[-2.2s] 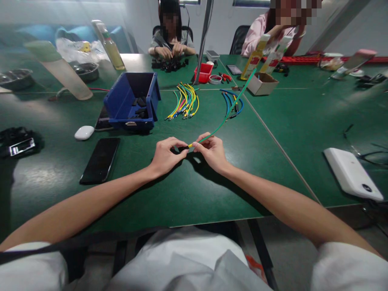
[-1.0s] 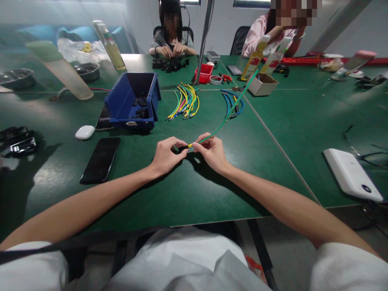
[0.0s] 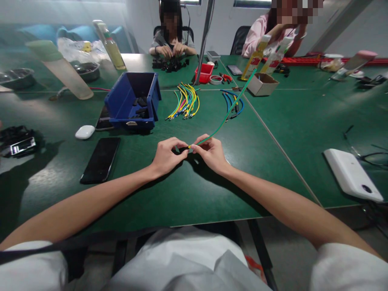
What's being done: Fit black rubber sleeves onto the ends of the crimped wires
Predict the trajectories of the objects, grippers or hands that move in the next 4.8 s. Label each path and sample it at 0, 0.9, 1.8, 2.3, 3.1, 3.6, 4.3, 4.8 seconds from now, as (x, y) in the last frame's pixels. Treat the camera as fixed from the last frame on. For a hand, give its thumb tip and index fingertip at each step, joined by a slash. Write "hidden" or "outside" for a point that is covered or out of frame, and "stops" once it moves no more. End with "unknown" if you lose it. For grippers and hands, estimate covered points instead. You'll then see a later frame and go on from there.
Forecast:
right hand: (190, 147)/(196, 145) (190, 146)/(195, 146) (196, 139)/(204, 140) (197, 137)/(205, 138) (194, 139)/(202, 140) (194, 140)/(201, 141) stops

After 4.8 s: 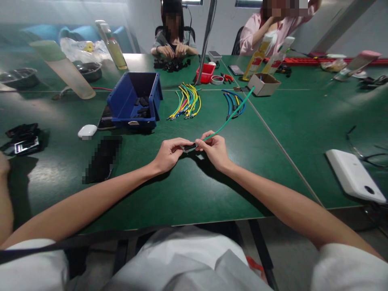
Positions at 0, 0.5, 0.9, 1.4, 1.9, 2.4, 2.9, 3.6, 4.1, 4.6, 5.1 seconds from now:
green-and-yellow crimped wire: (228, 120) (228, 121) (228, 119) (225, 120) (232, 122) (230, 123) (231, 123) (218, 123) (206, 121) (201, 120) (201, 120)
left hand: (183, 151)/(194, 146) (184, 150)/(195, 146) (186, 150)/(194, 145) (188, 151)/(191, 147) (196, 153)/(191, 154) (194, 151)/(189, 156) (195, 151)/(192, 154) (192, 155)/(188, 159) (188, 155)/(183, 161) (189, 156)/(185, 159) (192, 156)/(189, 152)
right hand: (195, 140)/(201, 142) (195, 140)/(202, 141) (195, 140)/(202, 140) (196, 139)/(203, 141) (196, 139)/(200, 140) (192, 145)/(197, 140) (192, 144)/(196, 139) (190, 148)/(190, 133) (188, 151)/(195, 128) (191, 149)/(196, 127) (194, 146)/(195, 125)

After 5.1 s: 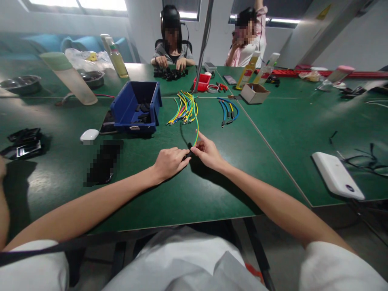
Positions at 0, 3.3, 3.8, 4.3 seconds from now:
green-and-yellow crimped wire: (198, 125) hidden (214, 104) hidden
black rubber sleeve: (190, 153) hidden (217, 122) hidden
left hand: (190, 159)/(187, 155) (148, 116)/(151, 115) unknown

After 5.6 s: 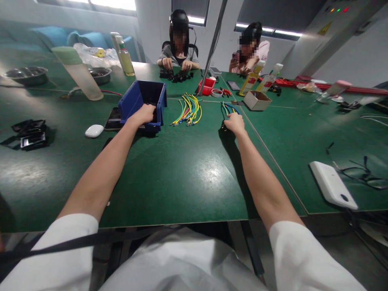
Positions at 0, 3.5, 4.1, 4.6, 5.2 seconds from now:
yellow crimped wire: hidden (210, 113) (209, 121) stops
right hand: (227, 122)/(226, 119) (201, 118)/(207, 117) (194, 129)/(200, 132) (191, 135)/(197, 133) (193, 133)/(198, 133)

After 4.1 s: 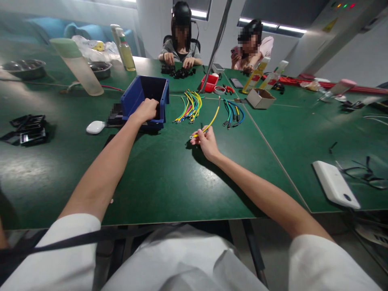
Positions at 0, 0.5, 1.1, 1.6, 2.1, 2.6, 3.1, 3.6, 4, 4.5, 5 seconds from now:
black rubber sleeve: hidden hidden (154, 100) (151, 96) (167, 118) (179, 137) (181, 139) (181, 139) (181, 141) stops
right hand: (198, 127)/(203, 130) (195, 132)/(201, 131) (197, 131)/(202, 131) (194, 132)/(201, 132) (194, 132)/(200, 132) (198, 130)/(202, 131) (196, 131)/(202, 132) (196, 131)/(202, 132) (197, 131)/(202, 132) (194, 135)/(201, 135) (193, 134)/(200, 135)

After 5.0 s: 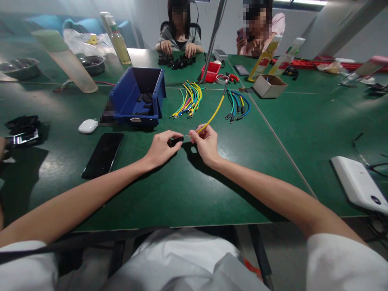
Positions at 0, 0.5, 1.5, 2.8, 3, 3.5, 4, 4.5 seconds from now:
right hand: (190, 131)/(198, 132) (191, 130)/(198, 131) (187, 133)/(194, 134) stops

